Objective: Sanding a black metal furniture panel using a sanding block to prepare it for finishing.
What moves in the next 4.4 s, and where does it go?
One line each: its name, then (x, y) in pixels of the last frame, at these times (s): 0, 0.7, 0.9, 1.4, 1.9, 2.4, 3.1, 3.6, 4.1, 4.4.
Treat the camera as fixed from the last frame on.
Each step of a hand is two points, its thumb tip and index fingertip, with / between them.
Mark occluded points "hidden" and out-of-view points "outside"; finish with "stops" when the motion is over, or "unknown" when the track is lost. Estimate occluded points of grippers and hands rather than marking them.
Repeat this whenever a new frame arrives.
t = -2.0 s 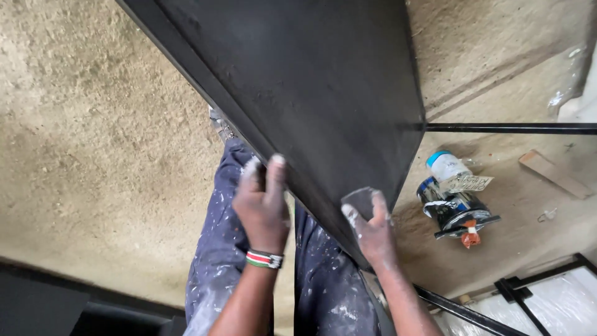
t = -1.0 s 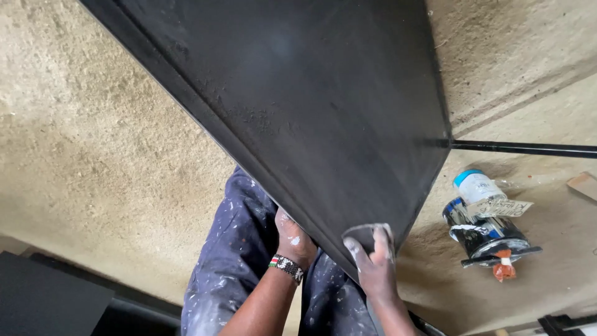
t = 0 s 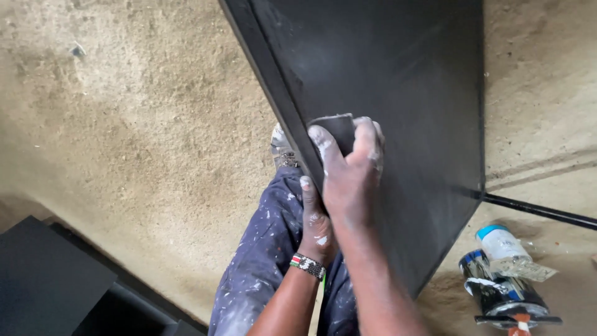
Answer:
gray folded sandpaper pad: (334, 133) (391, 186) (423, 245) (335, 72) (413, 175) (423, 192) (389, 196) (388, 182) (389, 182) (346, 77)
left hand: (301, 175)/(333, 168) (342, 188)/(359, 197) (370, 166)/(352, 146) (367, 161)/(361, 143) (351, 141)/(319, 109) (310, 124)/(353, 105) (328, 134)/(348, 127) (338, 138)/(344, 131) (341, 141)/(343, 138) (343, 148)/(343, 141)
right hand: (311, 132)/(345, 123) (372, 190)/(387, 189) (430, 239)/(434, 244) (324, 84)/(339, 37) (407, 173)/(416, 144) (406, 192)/(430, 181) (376, 195)/(411, 189) (363, 172)/(411, 165) (365, 175)/(410, 167) (324, 89)/(352, 80)

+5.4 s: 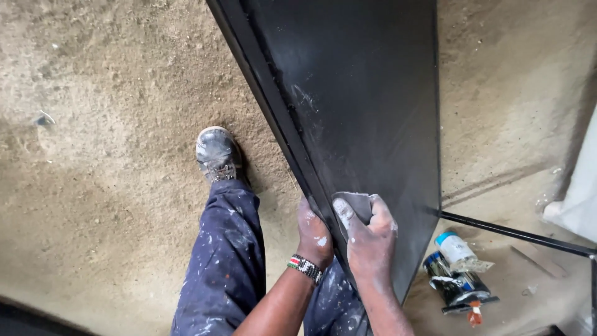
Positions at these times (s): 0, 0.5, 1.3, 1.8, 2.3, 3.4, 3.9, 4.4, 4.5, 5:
gray folded sandpaper pad: (355, 206) (352, 198) (359, 194) (353, 192) (359, 203) (354, 197) (354, 227) (354, 252) (357, 249) (319, 209)
left hand: (332, 200)/(327, 192) (323, 194)/(323, 191) (319, 195)/(329, 187) (327, 198)/(331, 191) (337, 205)/(338, 196) (317, 191)/(321, 177) (312, 198)/(322, 186) (305, 198)/(314, 187) (289, 194)/(303, 173) (278, 171)/(327, 176)
right hand: (332, 202)/(347, 207) (329, 194)/(340, 199) (343, 192)/(347, 189) (337, 196)/(344, 188) (347, 207)/(355, 206) (339, 201)/(355, 194) (322, 249)/(340, 222) (345, 278)/(354, 247) (349, 276)/(356, 247) (314, 238)/(316, 205)

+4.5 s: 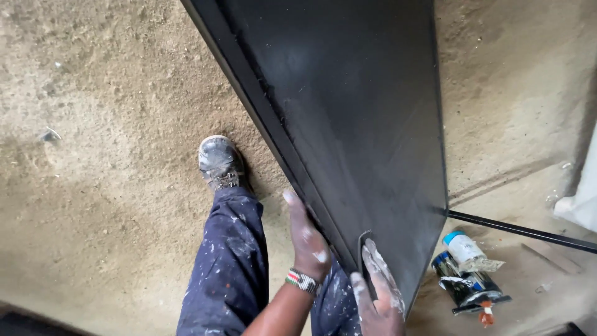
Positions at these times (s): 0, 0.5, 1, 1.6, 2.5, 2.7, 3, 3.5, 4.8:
gray folded sandpaper pad: (364, 254) (322, 218) (366, 232) (356, 209) (364, 250) (314, 155) (364, 244) (364, 239) (361, 247)
left hand: (293, 202)/(307, 180) (281, 181)/(330, 183) (281, 180)/(319, 161) (283, 176)/(322, 157) (272, 173)/(311, 158) (269, 171)/(309, 158) (275, 172)/(311, 149) (276, 170)/(311, 147) (275, 163)/(302, 149)
right hand: (356, 281)/(363, 252) (318, 248)/(318, 214) (381, 236)/(380, 213) (347, 220)/(366, 202) (351, 256)/(369, 241) (298, 165)/(320, 149) (359, 252)/(366, 243) (354, 245)/(363, 238) (353, 249)/(365, 246)

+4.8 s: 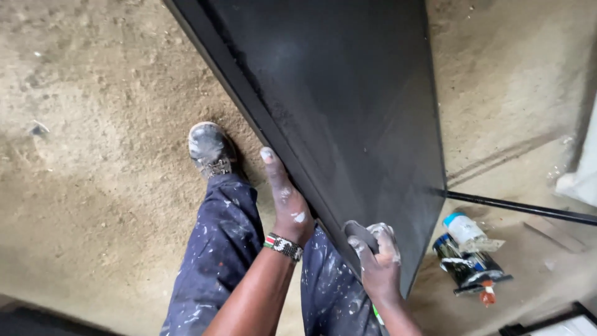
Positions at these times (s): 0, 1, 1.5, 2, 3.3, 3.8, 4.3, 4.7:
gray folded sandpaper pad: (359, 236) (384, 229) (375, 232) (355, 229) (383, 211) (372, 263) (356, 246) (366, 266)
left hand: (266, 154)/(295, 139) (249, 166)/(283, 162) (281, 166)/(311, 158) (281, 167)/(311, 159) (279, 173)/(307, 169) (284, 178)/(312, 174) (284, 180)/(310, 175) (284, 183)/(310, 179)
right hand: (351, 239)/(363, 236) (386, 242)/(376, 219) (370, 239)/(375, 221) (349, 236)/(352, 228) (374, 225)/(381, 198) (365, 268)/(366, 262) (354, 249)/(351, 238) (364, 271)/(359, 261)

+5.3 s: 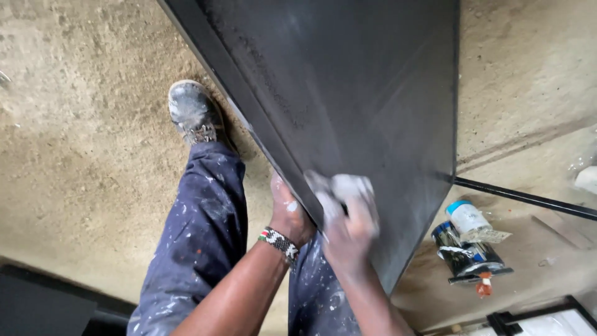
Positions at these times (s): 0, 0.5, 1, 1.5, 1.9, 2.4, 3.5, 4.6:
gray folded sandpaper pad: (324, 189) (294, 149) (321, 199) (381, 262) (369, 244) (341, 207) (346, 225) (398, 225)
left hand: (275, 162)/(307, 159) (274, 165)/(306, 160) (272, 167)/(304, 161) (331, 206)/(316, 198) (292, 166)/(306, 188) (315, 217)/(331, 227) (307, 206)/(324, 228) (328, 165)/(296, 107)
right hand: (314, 187)/(325, 181) (286, 150)/(295, 151) (320, 206)/(325, 197) (380, 269)/(382, 261) (367, 251)/(370, 246) (340, 218)/(345, 206) (344, 230)/(347, 224) (398, 227)/(397, 221)

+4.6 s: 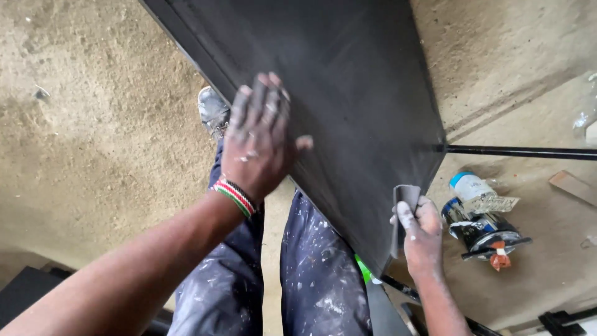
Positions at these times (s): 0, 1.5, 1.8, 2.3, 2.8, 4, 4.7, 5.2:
gray folded sandpaper pad: (404, 207) (347, 194) (343, 193) (312, 156) (292, 130) (336, 224) (350, 201) (341, 206)
left hand: (313, 139)/(280, 90) (289, 171)/(299, 184) (309, 198)/(326, 206) (310, 200)/(326, 212) (310, 203)/(320, 215) (286, 153)/(291, 145) (288, 157)/(296, 151) (290, 160)/(300, 154)
right hand: (404, 208)/(403, 203) (330, 201)/(343, 191) (329, 197)/(342, 191) (299, 154)/(316, 157) (288, 134)/(298, 132) (329, 241)/(334, 220) (333, 215)/(352, 198) (336, 213)/(341, 202)

